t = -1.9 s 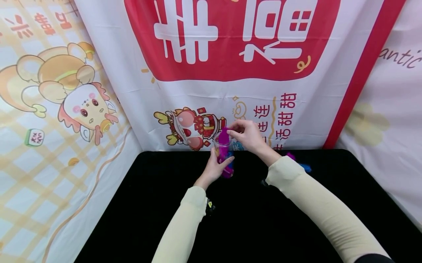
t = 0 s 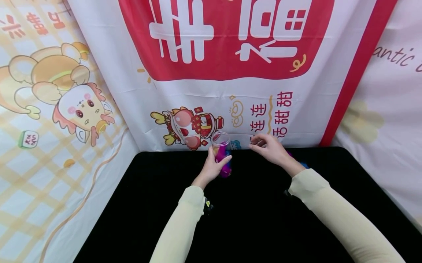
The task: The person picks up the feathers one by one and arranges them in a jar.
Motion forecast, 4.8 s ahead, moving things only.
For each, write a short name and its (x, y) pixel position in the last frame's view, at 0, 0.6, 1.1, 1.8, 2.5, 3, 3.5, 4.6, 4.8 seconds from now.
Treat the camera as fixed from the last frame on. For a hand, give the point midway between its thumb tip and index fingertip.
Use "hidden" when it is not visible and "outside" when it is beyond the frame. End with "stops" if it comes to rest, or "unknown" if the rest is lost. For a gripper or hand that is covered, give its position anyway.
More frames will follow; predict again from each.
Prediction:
right hand: (246, 144) (260, 147) (268, 150) (278, 154) (286, 157) (289, 159) stops

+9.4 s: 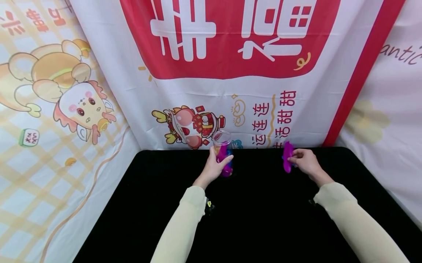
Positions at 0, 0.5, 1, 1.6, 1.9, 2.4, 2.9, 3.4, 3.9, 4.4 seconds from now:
magenta feather: (288, 157) (286, 156) (285, 155) (283, 155) (283, 154) (280, 152) (278, 153) (276, 151) stops
right hand: (285, 158) (284, 157) (282, 156) (281, 156) (280, 155) (277, 153) (276, 153) (274, 152) stops

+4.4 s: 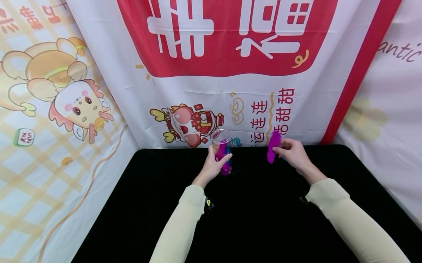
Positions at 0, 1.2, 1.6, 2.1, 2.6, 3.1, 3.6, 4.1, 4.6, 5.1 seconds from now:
magenta feather: (274, 147) (267, 143) (266, 142) (265, 141) (262, 140) (260, 137) (256, 134) (251, 132) (248, 130) (246, 127)
right hand: (271, 148) (264, 144) (263, 143) (260, 142) (259, 140) (257, 139) (253, 136) (247, 134) (244, 132) (242, 128)

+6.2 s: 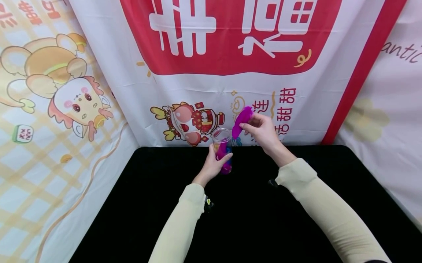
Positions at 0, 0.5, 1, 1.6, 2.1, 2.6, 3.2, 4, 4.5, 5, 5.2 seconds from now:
magenta feather: (241, 121) (238, 120) (235, 120) (232, 122) (229, 122) (228, 125) (227, 128) (224, 135) (223, 136) (224, 152) (224, 152)
right hand: (237, 122) (234, 120) (231, 120) (228, 121) (225, 122) (224, 125) stops

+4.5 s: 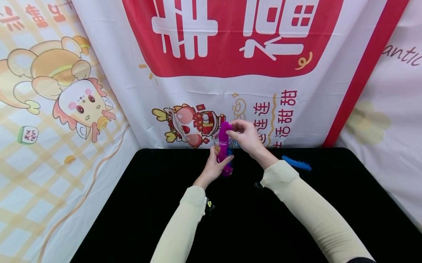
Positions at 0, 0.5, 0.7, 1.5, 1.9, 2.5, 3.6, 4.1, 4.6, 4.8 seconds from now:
magenta feather: (224, 137) (225, 154) stops
right hand: (223, 130) (224, 130) (226, 130) (247, 138) (256, 143) (275, 150) (291, 156) (292, 158) stops

